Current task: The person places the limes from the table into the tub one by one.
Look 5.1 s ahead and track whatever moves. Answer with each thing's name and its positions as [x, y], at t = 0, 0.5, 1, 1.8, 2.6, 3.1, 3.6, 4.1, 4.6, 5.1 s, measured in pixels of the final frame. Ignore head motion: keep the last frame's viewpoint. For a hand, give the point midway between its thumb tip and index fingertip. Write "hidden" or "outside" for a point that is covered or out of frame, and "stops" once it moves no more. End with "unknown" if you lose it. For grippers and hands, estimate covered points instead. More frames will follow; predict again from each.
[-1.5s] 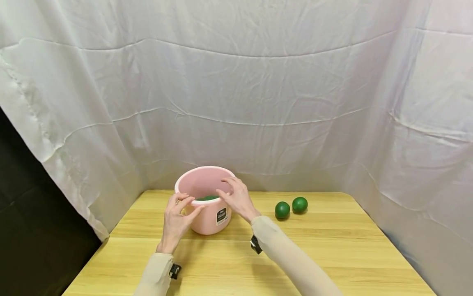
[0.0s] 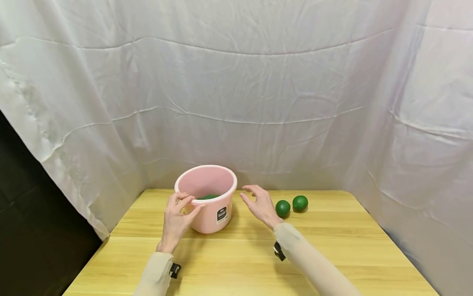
green lime: [282, 209] [282, 209] [282, 209] [281, 209] [279, 212] [277, 216] [268, 205] [259, 192] [249, 181] [240, 178]
right hand: [243, 192] [256, 197] [267, 203] [278, 208] [275, 214] [274, 219] [265, 204] [256, 190] [247, 178] [238, 177]

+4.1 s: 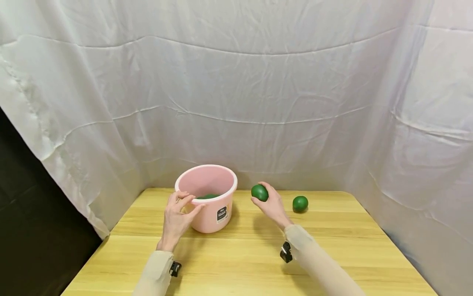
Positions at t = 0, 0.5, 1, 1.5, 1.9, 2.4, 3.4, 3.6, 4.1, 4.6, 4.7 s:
green lime: [259, 192] [250, 181] [241, 178] [230, 179] [222, 182] [222, 183] [217, 192] [219, 189] [209, 191] stops
right hand: [256, 190] [247, 178] [239, 176] [228, 178] [220, 181] [220, 182] [220, 184] [223, 184] [227, 184] [239, 185] [240, 186]

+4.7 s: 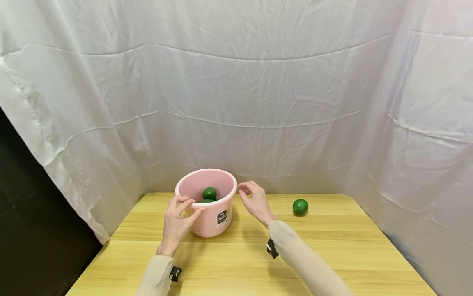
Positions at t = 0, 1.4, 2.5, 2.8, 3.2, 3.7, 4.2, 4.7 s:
green lime: [300, 207] [300, 207] [297, 211] [296, 212] [288, 203] [272, 197] [262, 192] [254, 184]
right hand: [240, 189] [281, 204] [297, 211] [295, 212] [285, 203] [270, 198] [259, 191] [251, 181]

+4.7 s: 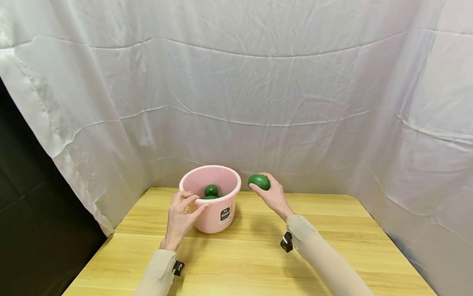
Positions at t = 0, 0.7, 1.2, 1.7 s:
green lime: [259, 183] [233, 178] [218, 182] [214, 182]
right hand: [255, 179] [231, 177] [217, 181] [212, 182]

